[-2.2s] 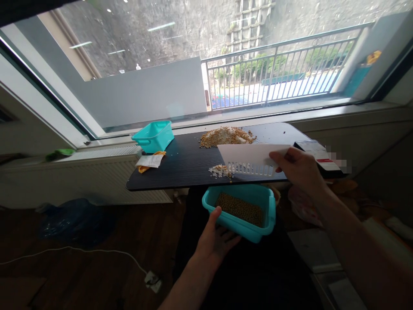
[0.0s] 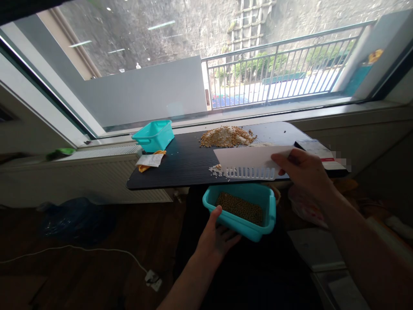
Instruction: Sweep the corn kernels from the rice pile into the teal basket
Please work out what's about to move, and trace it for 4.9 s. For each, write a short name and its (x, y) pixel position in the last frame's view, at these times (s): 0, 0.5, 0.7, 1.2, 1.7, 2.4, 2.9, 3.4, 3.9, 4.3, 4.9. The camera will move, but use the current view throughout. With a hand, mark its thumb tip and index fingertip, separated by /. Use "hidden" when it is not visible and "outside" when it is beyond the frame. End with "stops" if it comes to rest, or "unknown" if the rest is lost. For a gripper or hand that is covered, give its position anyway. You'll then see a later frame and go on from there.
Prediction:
white slotted plastic scraper: (252, 163) (248, 165) (262, 159) (258, 157) (259, 160) (254, 157) (252, 156) (252, 160) (257, 158) (247, 158) (253, 159)
right hand: (271, 156)/(275, 160) (264, 163)/(266, 166) (278, 157)/(280, 160) (273, 151)/(276, 154) (278, 154)/(280, 157) (271, 152)/(273, 156) (267, 149)/(269, 152) (269, 153)/(273, 158) (274, 154)/(278, 159) (264, 151)/(267, 155) (271, 154)/(275, 159)

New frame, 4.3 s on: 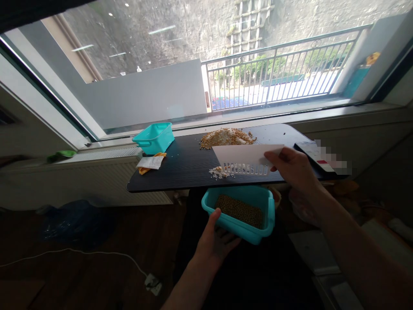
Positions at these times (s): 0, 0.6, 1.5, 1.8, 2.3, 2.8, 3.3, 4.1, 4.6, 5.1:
white slotted plastic scraper: (247, 160) (252, 161) (244, 152) (242, 155) (248, 158) (256, 161) (257, 166) (252, 159) (253, 163) (255, 164)
right hand: (264, 153)/(267, 157) (270, 156)/(274, 161) (259, 146)/(259, 147) (258, 149)/(257, 149) (264, 151)/(266, 153) (273, 154)/(279, 159) (275, 159)/(281, 163) (266, 152)/(268, 154) (270, 154)/(272, 156) (271, 156)/(275, 158)

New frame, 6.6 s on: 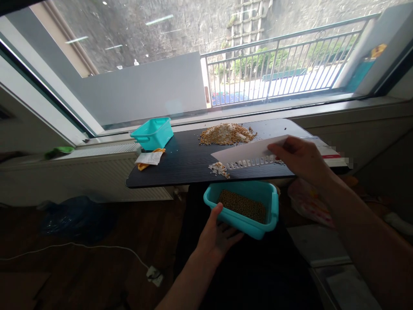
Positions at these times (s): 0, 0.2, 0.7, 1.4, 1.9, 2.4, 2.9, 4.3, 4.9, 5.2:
white slotted plastic scraper: (250, 153) (248, 153) (255, 153) (257, 159) (252, 159) (254, 158) (249, 160) (249, 154) (247, 156) (247, 159)
right hand: (268, 146)/(273, 152) (267, 145)/(273, 152) (272, 147)/(279, 153) (276, 152)/(280, 157) (271, 152)/(277, 157) (269, 152)/(273, 156) (267, 153)/(270, 155) (264, 148)/(266, 151) (263, 147)/(268, 152) (264, 150)/(269, 153)

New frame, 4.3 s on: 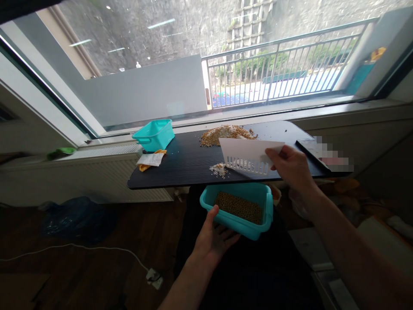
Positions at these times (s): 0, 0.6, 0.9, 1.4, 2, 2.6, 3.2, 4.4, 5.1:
white slotted plastic scraper: (250, 156) (248, 158) (248, 161) (254, 153) (244, 154) (247, 161) (253, 164) (251, 157) (272, 148)
right hand: (265, 150)/(267, 153) (264, 150)/(269, 154) (265, 152)/(270, 155) (268, 148)/(270, 151) (261, 147)/(263, 151) (265, 152)/(266, 153) (272, 155)/(273, 157) (266, 155)/(267, 158) (288, 146)/(291, 151)

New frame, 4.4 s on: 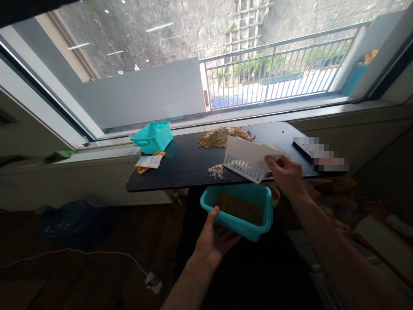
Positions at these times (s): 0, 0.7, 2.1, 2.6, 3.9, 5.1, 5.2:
white slotted plastic scraper: (250, 158) (270, 149) (238, 156) (248, 159) (252, 163) (232, 156) (233, 156)
right hand: (264, 156)/(265, 159) (285, 147)/(288, 152) (253, 150)/(256, 154) (264, 152)/(268, 156) (269, 154)/(275, 161) (247, 146)/(251, 152) (247, 147)/(251, 152)

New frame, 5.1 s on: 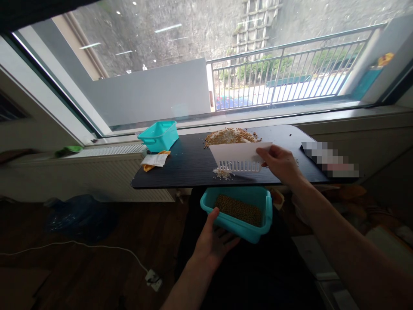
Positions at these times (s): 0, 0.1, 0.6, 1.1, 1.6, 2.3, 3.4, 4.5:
white slotted plastic scraper: (239, 158) (240, 158) (235, 157) (243, 159) (241, 159) (238, 162) (231, 158) (242, 159)
right hand: (255, 148)/(258, 154) (255, 149)/(258, 154) (251, 148)/(255, 153) (259, 150)/(263, 157) (257, 150)/(261, 156) (256, 152)/(261, 159) (246, 148)/(251, 155) (258, 158)/(261, 159)

